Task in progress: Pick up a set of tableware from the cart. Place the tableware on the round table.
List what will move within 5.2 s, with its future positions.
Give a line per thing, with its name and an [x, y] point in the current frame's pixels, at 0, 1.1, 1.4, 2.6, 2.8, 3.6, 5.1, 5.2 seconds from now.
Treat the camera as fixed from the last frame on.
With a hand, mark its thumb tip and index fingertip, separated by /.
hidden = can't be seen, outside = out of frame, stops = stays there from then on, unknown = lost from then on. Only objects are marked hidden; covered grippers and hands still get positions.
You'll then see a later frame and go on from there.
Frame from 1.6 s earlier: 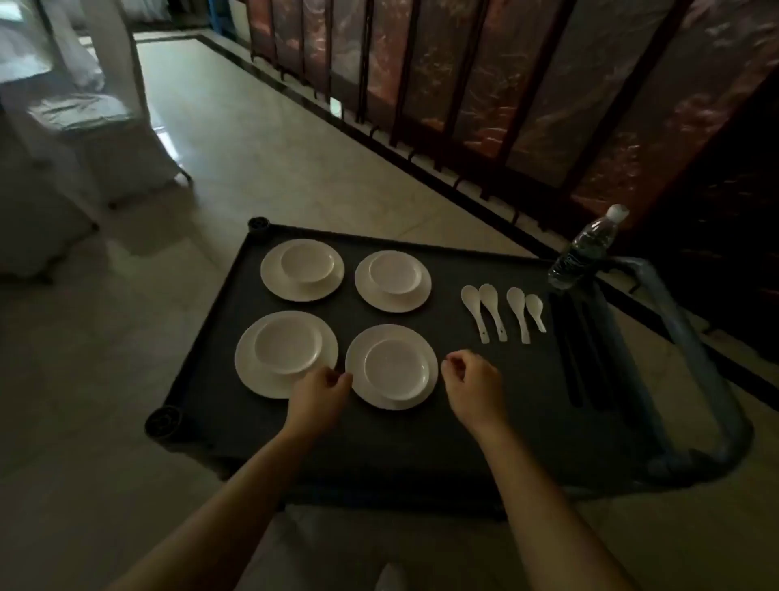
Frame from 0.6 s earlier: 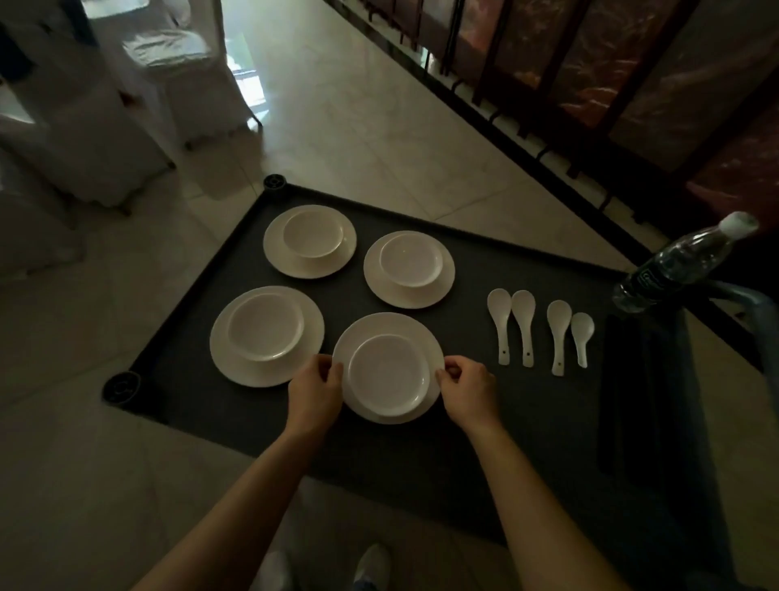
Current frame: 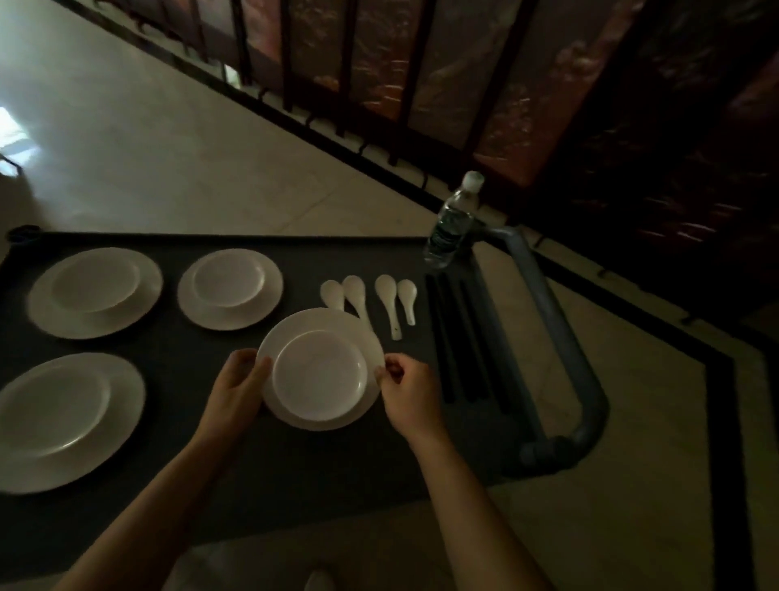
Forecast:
white plate with bowl: [320, 369] [355, 354] [350, 355] [328, 335] [329, 334] [173, 356] hidden hidden
pair of black chopsticks: [438, 338] [434, 320] [437, 323] [427, 292] [434, 288] [280, 268] hidden hidden
small white soup spoon: [408, 299] [408, 299] [408, 299] [407, 298] [417, 292] [239, 274] hidden hidden
left hand: [269, 355]/[269, 350] [304, 337]/[309, 326] [298, 340]/[303, 328] [280, 326]/[282, 318] [278, 324]/[281, 316] [74, 364]/[78, 350] unknown
right hand: [378, 366]/[373, 359] [435, 350]/[444, 355] [437, 347]/[443, 350] [407, 309]/[414, 316] [418, 306]/[416, 314] [252, 304]/[254, 313] unknown

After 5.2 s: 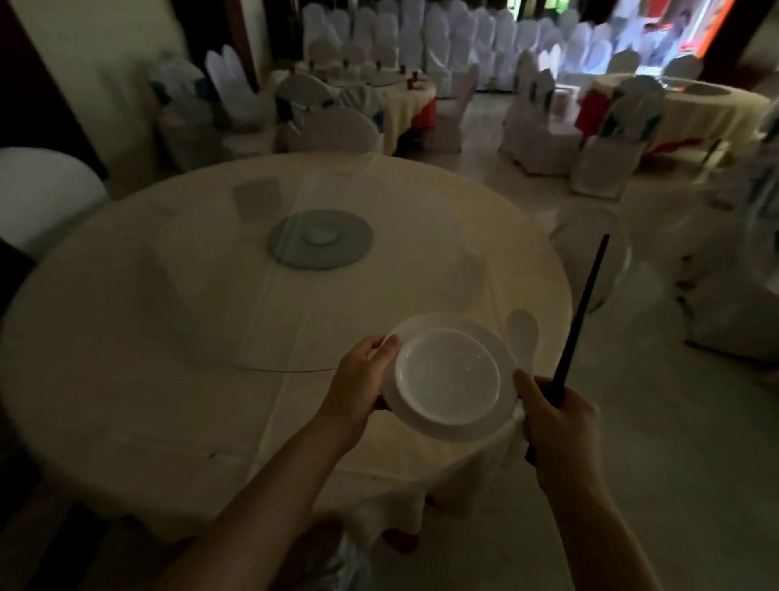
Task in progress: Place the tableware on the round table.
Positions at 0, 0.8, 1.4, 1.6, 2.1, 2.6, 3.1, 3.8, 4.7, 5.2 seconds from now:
white plate with bowl: [449, 377] [220, 405] [232, 417] [234, 417] [239, 420] [230, 417] stops
pair of black chopsticks: [568, 349] [284, 375] [291, 390] [294, 391] [296, 382] [258, 385] [263, 386] [288, 390] [274, 424] [263, 428]
small white soup spoon: [523, 341] [288, 379] [296, 394] [296, 397] [306, 386] [248, 422] [255, 427] [257, 420] stops
left hand: [397, 338]/[405, 342] [199, 388]/[209, 387] [206, 405]/[216, 415] [210, 407]/[213, 417] [216, 418]/[223, 413] [213, 439]/[215, 446] [222, 440]/[221, 440] [215, 441]/[214, 464] [274, 506]/[282, 493] [265, 504]/[267, 503]
right hand: [519, 373]/[511, 389] [290, 400]/[282, 411] [294, 414]/[288, 427] [297, 415]/[291, 430] [308, 408]/[300, 424] [266, 419]/[272, 432] [270, 421]/[283, 429] [310, 407]/[302, 420] [278, 456]/[274, 465] [267, 459]/[265, 474]

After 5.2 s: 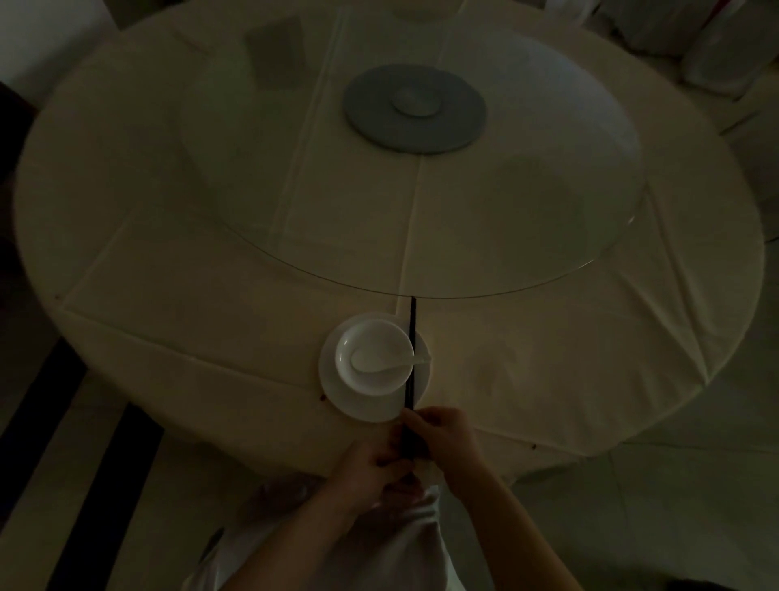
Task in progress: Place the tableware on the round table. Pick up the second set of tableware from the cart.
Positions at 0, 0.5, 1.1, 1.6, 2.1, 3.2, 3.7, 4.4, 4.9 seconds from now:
pair of black chopsticks: [410, 380] [412, 378] [410, 385] [411, 388] [452, 485] hidden hidden hidden hidden
left hand: [408, 471]/[415, 473] [412, 463]/[418, 457] [404, 462]/[409, 465] [395, 462]/[396, 476] [557, 358]/[534, 375] unknown
right hand: [402, 413]/[398, 430] [402, 410]/[399, 427] [401, 412]/[398, 431] [405, 408]/[403, 429] [624, 394]/[628, 377] unknown

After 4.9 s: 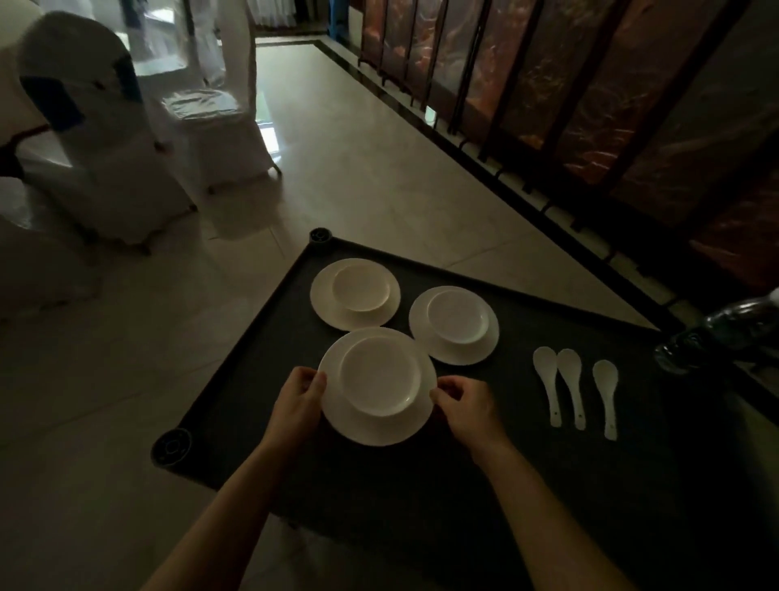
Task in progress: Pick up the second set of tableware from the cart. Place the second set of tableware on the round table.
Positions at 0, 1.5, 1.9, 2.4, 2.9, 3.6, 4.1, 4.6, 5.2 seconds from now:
white plate with bowl: [377, 385] [611, 433] [613, 446] [580, 431] [550, 417] [559, 402] [520, 380] [437, 367] [236, 573]
pair of black chopsticks: hidden [694, 446] [684, 446] [663, 443] [634, 389] [655, 374] [615, 341] [525, 303] [304, 370]
white soup spoon: [606, 394] [606, 394] [606, 394] [606, 394] [608, 392] [637, 384] [585, 358] [499, 319] [287, 399]
left hand: [322, 369]/[326, 373] [558, 397]/[564, 391] [561, 411]/[561, 403] [526, 402]/[534, 396] [497, 396]/[504, 387] [503, 381]/[510, 372] [458, 354]/[467, 347] [380, 340]/[375, 337] outside
right hand: [430, 388]/[432, 376] [693, 489]/[704, 486] [677, 487]/[691, 502] [669, 473]/[675, 473] [604, 409]/[617, 418] [635, 395]/[619, 401] [592, 372]/[580, 387] [506, 341]/[495, 350] [316, 447]/[323, 469]

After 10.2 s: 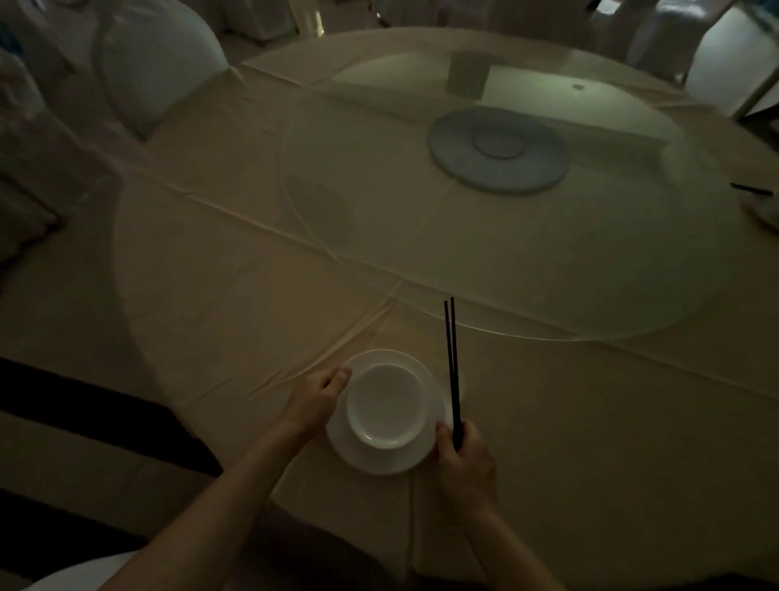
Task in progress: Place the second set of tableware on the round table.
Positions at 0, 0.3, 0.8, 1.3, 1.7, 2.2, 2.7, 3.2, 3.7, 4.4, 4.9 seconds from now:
pair of black chopsticks: [455, 390] [455, 387] [476, 367] [428, 372] [440, 385] [496, 388] [489, 406] [449, 426] [430, 424] [432, 426] [429, 435]
white soup spoon: [452, 392] [453, 392] [457, 372] [397, 405] [400, 407] stops
left hand: [346, 367]/[355, 371] [352, 364]/[354, 369] [332, 372]/[339, 381] [328, 392]/[334, 386] [326, 393]/[328, 391] [445, 482]/[452, 484] [463, 517]/[474, 512] [432, 519]/[436, 524] [410, 510]/[415, 512] [413, 494]/[415, 508] [397, 483]/[398, 499]
right hand: [440, 423]/[440, 437] [442, 419]/[441, 435] [469, 411]/[462, 436] [425, 411]/[427, 428] [437, 398]/[434, 428] [475, 418]/[455, 431] [471, 457]/[449, 471] [430, 469]/[426, 489] [406, 464]/[408, 484] [408, 459]/[409, 481] [416, 458]/[420, 491]

